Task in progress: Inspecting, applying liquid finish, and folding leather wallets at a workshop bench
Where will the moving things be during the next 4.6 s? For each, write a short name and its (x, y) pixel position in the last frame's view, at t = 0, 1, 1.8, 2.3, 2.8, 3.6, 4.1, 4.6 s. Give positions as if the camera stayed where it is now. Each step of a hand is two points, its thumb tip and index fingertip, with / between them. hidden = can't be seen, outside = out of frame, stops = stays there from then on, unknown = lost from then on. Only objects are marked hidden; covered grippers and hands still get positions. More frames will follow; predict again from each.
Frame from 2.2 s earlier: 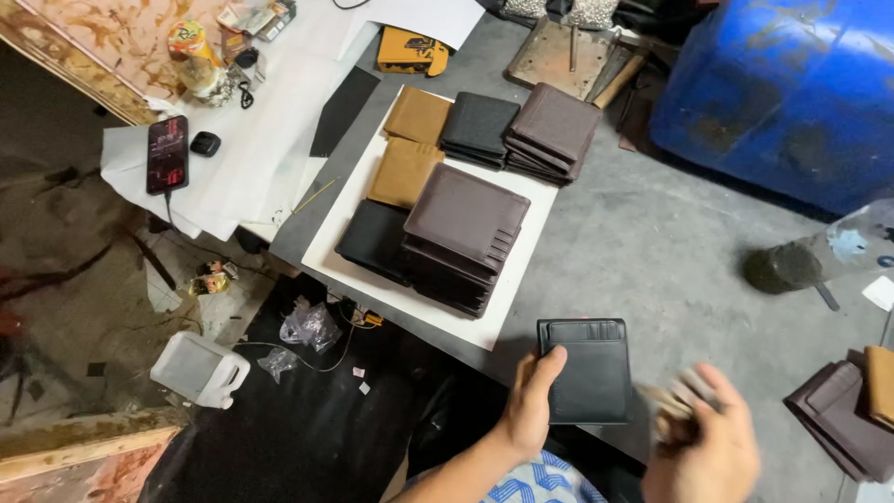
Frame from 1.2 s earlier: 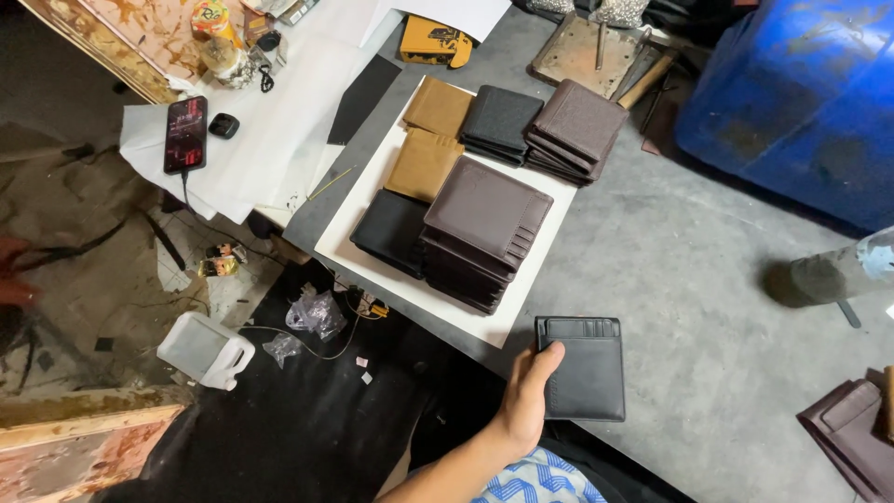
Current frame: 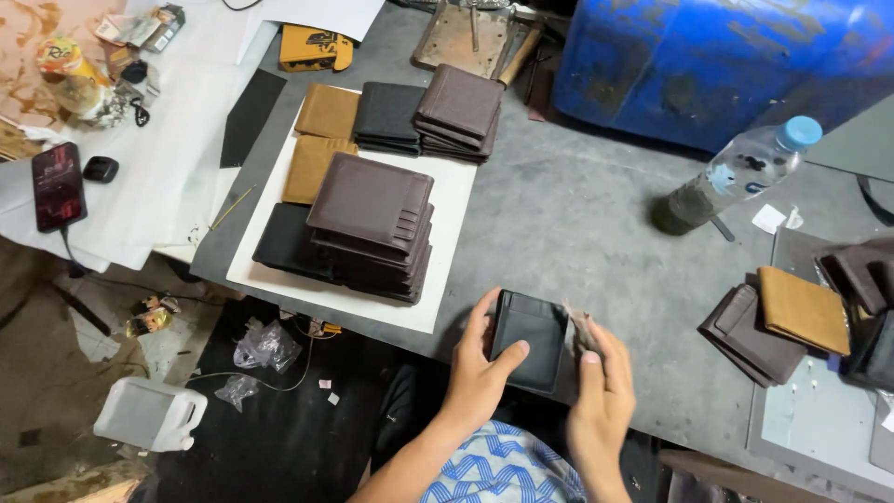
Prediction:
black leather wallet: (529, 341) (490, 341) (505, 335) (360, 360) (252, 222) (289, 221) stops
small dirty rag: (580, 333) (512, 298) (568, 381) (490, 383) (421, 384) (532, 372) (780, 416) outside
left hand: (523, 345)/(500, 289) (469, 318)/(519, 300) (467, 360)/(460, 315) (326, 378)/(321, 352) (237, 233)/(240, 220) (252, 297)/(240, 283) (578, 353)/(593, 359) (627, 351)/(640, 355)
right hand: (592, 358)/(586, 326) (499, 371)/(523, 291) (542, 362)/(542, 377) (411, 370)/(434, 391) (418, 372)/(406, 374) (536, 360)/(523, 357) (754, 394)/(755, 388) outside

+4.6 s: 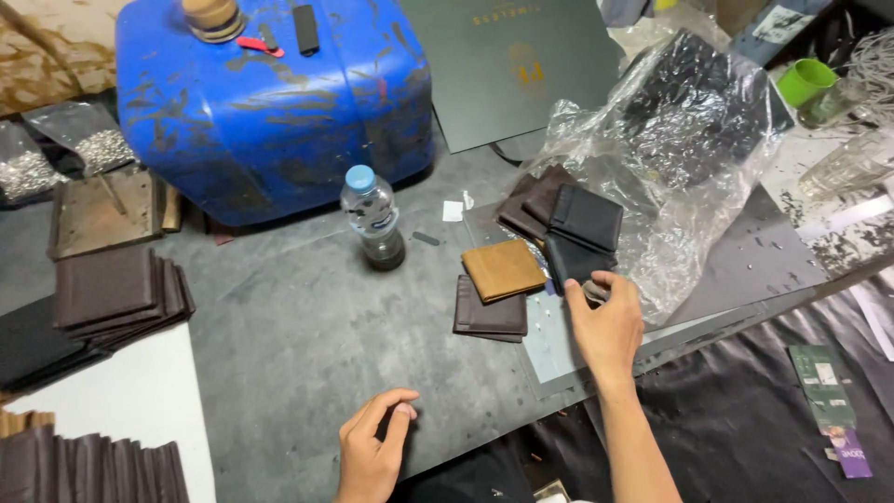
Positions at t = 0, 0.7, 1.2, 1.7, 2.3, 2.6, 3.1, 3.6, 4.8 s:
small dirty rag: (596, 291) (548, 357) (398, 461) (430, 422) (464, 380) (445, 414) (447, 382) (414, 371) (447, 286)
black leather wallet: (576, 261) (515, 319) (334, 444) outside (298, 455) (280, 378) stops
black card holder insert: hidden hidden hidden hidden (430, 339) (414, 379) (394, 414) hidden (382, 407)
clear plastic bottle with blue cap: (373, 218) (373, 218) (373, 218) (373, 218) (373, 218) (373, 218) (373, 218) (373, 218) (398, 230)
left hand: (402, 408)/(417, 401) (417, 373)/(426, 358) (284, 430)/(351, 427) (305, 464)/(352, 434) (249, 453)/(290, 406) (255, 435)/(227, 410) (355, 430)/(367, 422) (396, 401)/(389, 374) (405, 242)/(372, 187)
right hand: (573, 282)/(593, 278) (496, 369)/(570, 302) (387, 480)/(400, 405) (349, 488)/(345, 474) (453, 342)/(456, 333) (440, 376)/(441, 367) (449, 363)/(440, 353) (438, 363)/(434, 355) (449, 288)/(452, 271)

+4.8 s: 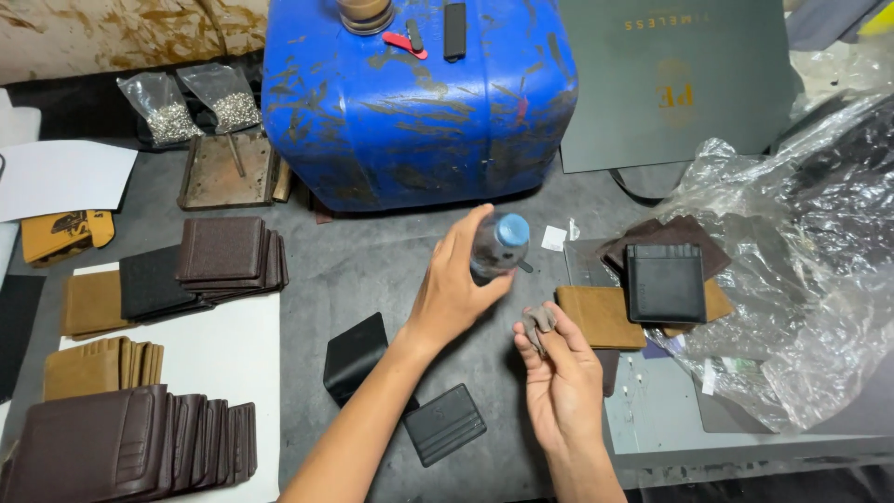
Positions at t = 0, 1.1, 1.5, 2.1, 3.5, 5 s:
small dirty rag: (539, 324) (522, 372) (526, 361) (547, 396) (474, 433) (442, 422)
black card holder insert: (444, 425) (444, 425) (444, 425) (444, 425) (455, 438) (439, 446)
clear plastic bottle with blue cap: (497, 249) (424, 311) (430, 302) (463, 211) (471, 224) (471, 224)
left hand: (508, 273)/(489, 210) (470, 327)/(502, 340) (425, 315)/(495, 313) (488, 237)/(456, 180) (430, 474)/(436, 440) (424, 472)/(420, 431)
right hand: (542, 329)/(546, 307) (526, 374)/(533, 349) (530, 363)/(534, 340) (553, 398)/(558, 375) (489, 437)/(478, 420) (457, 428)/(445, 411)

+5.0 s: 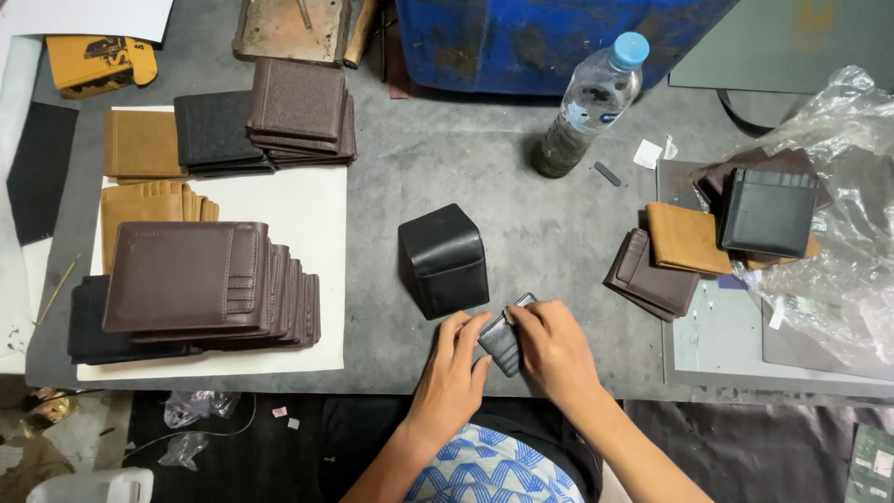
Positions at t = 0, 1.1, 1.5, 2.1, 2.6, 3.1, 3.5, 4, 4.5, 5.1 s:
small dirty rag: (510, 316) (582, 353) (569, 350) (529, 362) (516, 339) (479, 333) (538, 298) (494, 385) (491, 343) (472, 400)
black card holder insert: (506, 337) (531, 363) (530, 357) (497, 336) (491, 346) (485, 345) (488, 354) (472, 338) (493, 350) (476, 370)
left hand: (487, 359)/(491, 319) (526, 358)/(512, 318) (533, 329)/(543, 325) (438, 323)/(500, 284) (448, 320)/(509, 289) (455, 319)/(509, 291) (446, 321)/(507, 302) (432, 304)/(481, 288) (451, 310)/(519, 294) (412, 303)/(498, 276)
right hand: (523, 324)/(515, 305) (591, 354)/(587, 341) (578, 345)/(576, 331) (540, 366)/(532, 352) (529, 344)/(520, 331) (499, 333)/(483, 324) (550, 298)/(539, 291) (505, 388)/(491, 380) (507, 348)/(491, 340) (483, 407)/(471, 398)

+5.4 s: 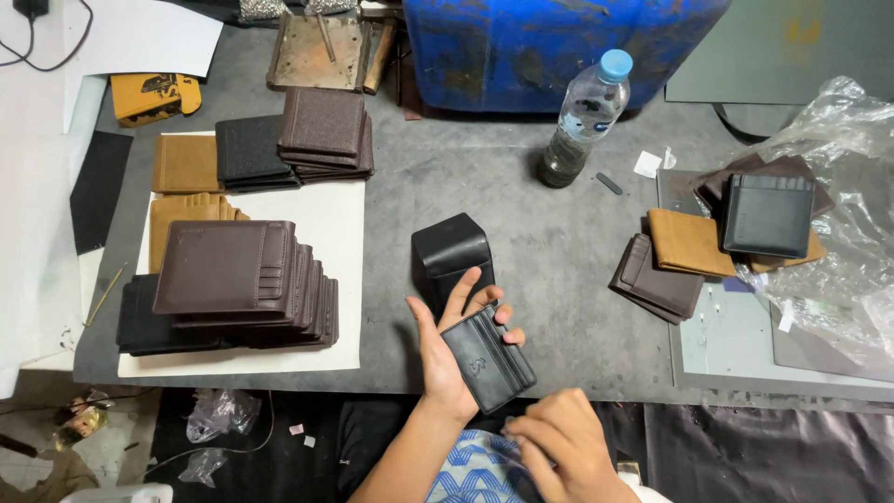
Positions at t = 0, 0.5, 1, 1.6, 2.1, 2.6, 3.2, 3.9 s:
small dirty rag: (513, 423) (516, 372) (493, 371) (505, 349) (494, 353) (491, 337) (530, 349) (577, 388)
black card holder insert: (487, 358) (514, 333) (497, 334) (504, 345) (520, 344) (519, 340) (493, 343) (533, 358)
left hand: (407, 296)/(479, 270) (487, 323)/(496, 288) (463, 310)/(503, 284) (472, 318)/(514, 297) (455, 312)/(546, 314) (445, 316)/(546, 313) (441, 318)/(489, 299) (490, 329)/(527, 309)
right hand: (521, 434)/(511, 428) (530, 371)/(522, 362) (496, 394)/(486, 374) (516, 380)/(499, 354) (503, 390)/(490, 362) (501, 362)/(490, 346) (541, 372)/(529, 354) (555, 374)/(546, 382)

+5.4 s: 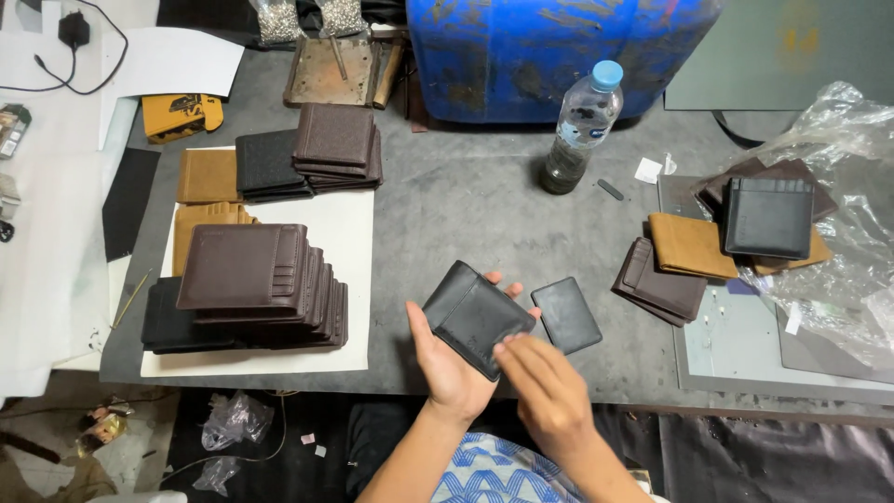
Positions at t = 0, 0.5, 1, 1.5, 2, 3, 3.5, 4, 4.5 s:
small dirty rag: (501, 345) (478, 353) (465, 335) hidden hidden hidden (544, 301) (503, 330) (493, 342)
black leather wallet: (476, 319) (471, 313) (474, 310) (468, 307) (473, 312) (466, 312) (471, 317) (471, 298) (474, 298)
left hand: (406, 300)/(491, 281) (402, 304)/(481, 276) (412, 301)/(496, 267) (422, 302)/(504, 268) (429, 302)/(507, 269) (397, 293)/(471, 258) (405, 295)/(471, 265) (440, 298)/(470, 260) (433, 295)/(468, 261)
right hand: (521, 373)/(500, 350) (492, 402)/(475, 368) (493, 394)/(459, 353) (475, 387)/(475, 315) (478, 364)/(491, 288) (503, 379)/(507, 321) (554, 314)/(553, 294) (511, 338)/(506, 321) (504, 368)/(489, 346)

